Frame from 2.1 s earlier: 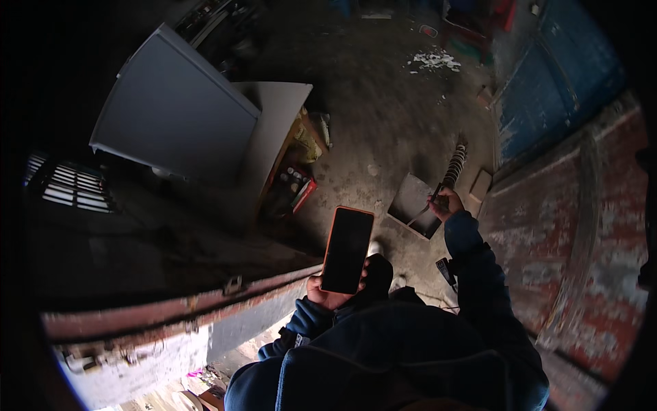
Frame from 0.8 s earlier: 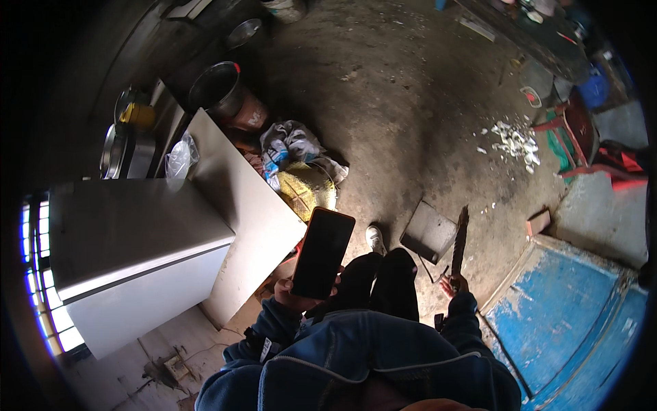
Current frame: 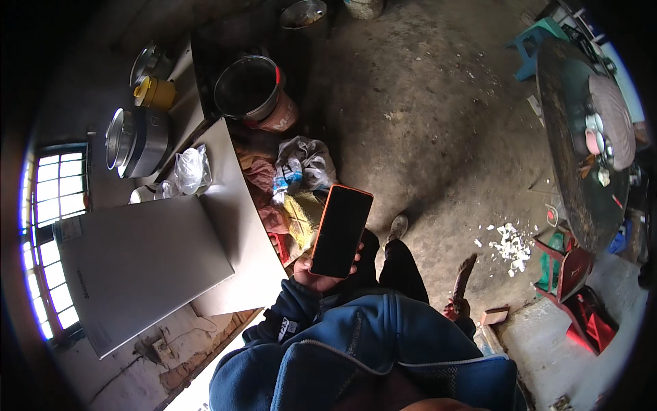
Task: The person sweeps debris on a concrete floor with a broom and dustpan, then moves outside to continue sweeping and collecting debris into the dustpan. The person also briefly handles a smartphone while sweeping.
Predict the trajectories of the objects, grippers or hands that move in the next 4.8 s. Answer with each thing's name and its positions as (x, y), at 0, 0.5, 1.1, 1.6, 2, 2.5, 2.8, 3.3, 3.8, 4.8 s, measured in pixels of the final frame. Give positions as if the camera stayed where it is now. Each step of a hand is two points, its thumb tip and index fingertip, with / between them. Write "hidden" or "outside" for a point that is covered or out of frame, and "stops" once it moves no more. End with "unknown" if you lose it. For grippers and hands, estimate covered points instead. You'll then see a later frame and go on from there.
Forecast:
smartphone in orange case: (342, 231) (323, 107) (290, 105) (302, 97) (308, 117) (331, 93) (335, 67) (309, 50) (311, 26) (384, 3)
short straw hand broom: (462, 281) (425, 125) (345, 109) (370, 123) (379, 116) (411, 120) (426, 110) (317, 67) (386, 66) (423, 65)
left hand: (313, 263)/(349, 230) (299, 129)/(331, 118) (274, 101)/(297, 105) (286, 92)/(310, 100) (294, 116)/(314, 116) (315, 93)/(338, 98) (320, 72)/(342, 76) (297, 45)/(315, 53) (295, 21)/(317, 31) outside/(377, 15)
right hand: (460, 298)/(453, 301) (439, 173)/(441, 177) (366, 117)/(378, 123) (392, 136)/(401, 144) (399, 128)/(412, 133) (425, 137)/(435, 146) (436, 126)/(449, 138) (328, 71)/(336, 73) (396, 76)/(409, 84) (421, 76)/(423, 91)

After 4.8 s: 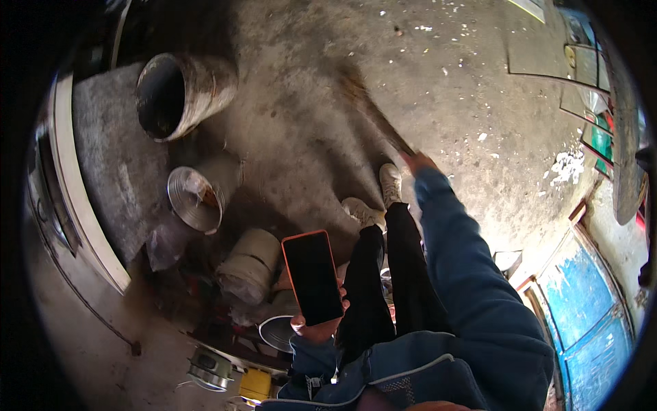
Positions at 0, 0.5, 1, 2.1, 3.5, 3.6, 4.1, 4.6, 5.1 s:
smartphone in orange case: (313, 277) (304, 209) (206, 133) (602, 64) (623, 109) stops
short straw hand broom: (377, 115) (414, 77) (449, 123) (468, 158) outside outside (450, 51) (464, 69) outside
left hand: (302, 321)/(324, 273) (278, 254)/(306, 209) (183, 175)/(215, 149) (598, 45)/(590, 58) outside outside outside (225, 5)/(231, 12) (223, 3)/(227, 10)
right hand: (401, 153)/(414, 159) (430, 128)/(439, 139) (444, 165)/(444, 182) (463, 198)/(462, 211) outside/(383, 10) outside/(385, 13) (433, 81)/(431, 98) (444, 98)/(442, 114) (442, 2)/(444, 20)

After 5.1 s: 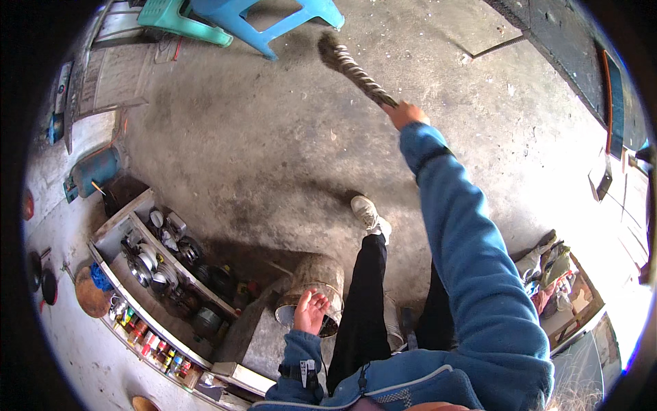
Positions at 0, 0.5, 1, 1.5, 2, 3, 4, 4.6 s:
short straw hand broom: (355, 72) (484, 148) (328, 52) (343, 30) (357, 44) (462, 86) (504, 166) (545, 181)
left hand: (307, 294)/(313, 292) (309, 291)/(316, 290) (249, 254)/(256, 253) (227, 215)/(237, 215) (208, 202)/(216, 202) (492, 58)/outside (413, 42)/outside (414, 55)/outside
right hand: (389, 107)/(405, 111) (485, 185)/(489, 198) (350, 91)/(360, 112) (359, 60)/(375, 79) (369, 87)/(382, 101) (449, 122)/(445, 131) (505, 209)/(508, 212) (548, 225)/(549, 230)

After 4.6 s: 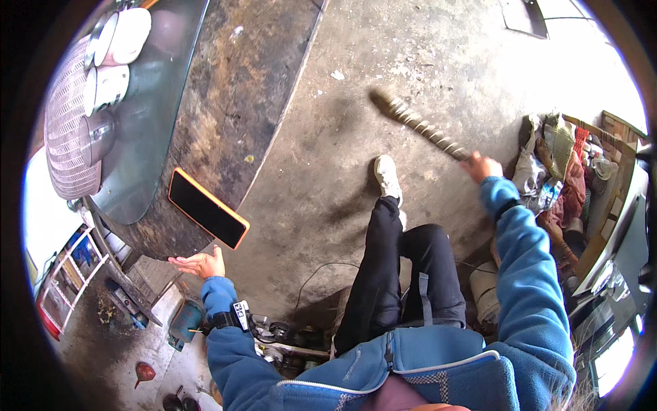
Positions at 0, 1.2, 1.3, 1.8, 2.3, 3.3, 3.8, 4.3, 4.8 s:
short straw hand broom: (421, 126) (487, 91) (477, 109) (503, 104) (442, 189) (468, 112) (350, 105) (424, 85) (462, 64)
left hand: (214, 242)/(175, 260) (421, 298)/(391, 299) (427, 297)/(399, 298) (455, 304)/(436, 307) (469, 308)/(464, 308) (457, 290)/(449, 289) (398, 283)/(390, 281) (363, 241)/(351, 232) (326, 61)/(290, 30)
right hand: (460, 163)/(474, 161) (527, 117)/(533, 112) (524, 127)/(530, 121) (539, 112)/(545, 100) (484, 183)/(486, 163) (507, 127)/(517, 112) (392, 110)/(404, 104) (468, 117)/(478, 114) (495, 95)/(503, 93)

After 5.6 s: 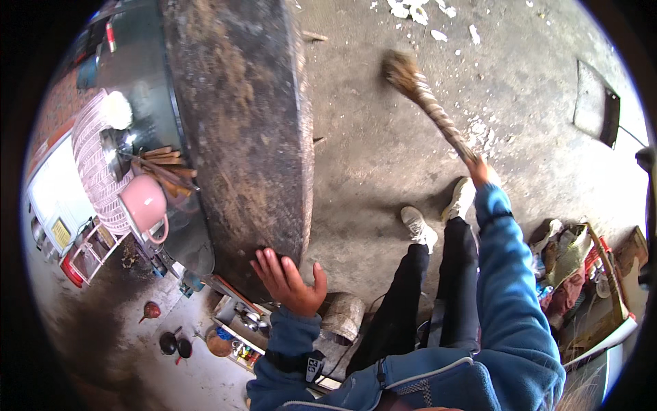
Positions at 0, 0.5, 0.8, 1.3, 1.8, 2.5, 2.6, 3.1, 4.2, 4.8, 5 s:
short straw hand broom: (432, 108) (359, 129) (448, 106) (301, 53) (452, 99) (303, 54) (304, 57) (448, 117) (429, 158) (476, 178) (431, 195)
left hand: (312, 264)/(284, 255) (314, 243)/(278, 225) (312, 240)/(284, 221) (315, 259)/(280, 241) (316, 247)/(291, 226) (310, 263)/(274, 247) (311, 264)/(275, 249) (315, 244)/(289, 223) (308, 233)/(279, 208) (341, 294)/(303, 289) (334, 321)/(302, 316)
right hand: (462, 157)/(471, 160) (399, 151)/(411, 147) (479, 160)/(492, 160) (325, 77)/(339, 77) (473, 154)/(484, 161) (322, 74)/(337, 75) (325, 80)/(339, 84) (467, 175)/(479, 180) (467, 197)/(481, 192) (503, 230)/(517, 228) (468, 233)/(482, 225)

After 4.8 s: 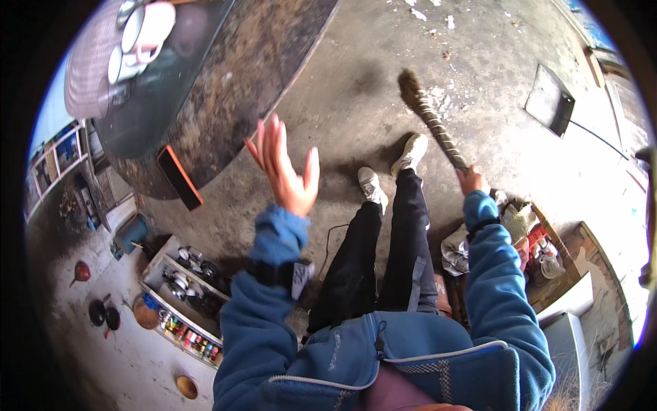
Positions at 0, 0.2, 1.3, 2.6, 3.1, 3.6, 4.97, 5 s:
smartphone in orange case: (180, 178) (180, 178) (181, 179) outside outside outside outside outside
short straw hand broom: (432, 121) (387, 134) (464, 124) (503, 81) outside (510, 59) outside outside
left hand: (312, 152)/(279, 126) (286, 223)/(249, 217) (188, 207)/(194, 188) (304, 20)/(364, 8) outside outside outside/(342, 7) (303, 1)/(344, 7)
right hand: (456, 170)/(469, 171) (421, 172)/(434, 168) (483, 165)/(495, 166) (518, 116)/(529, 122) (427, 24)/(440, 28) (517, 85)/(524, 103) (434, 6)/(436, 9) (452, 21)/(450, 21)

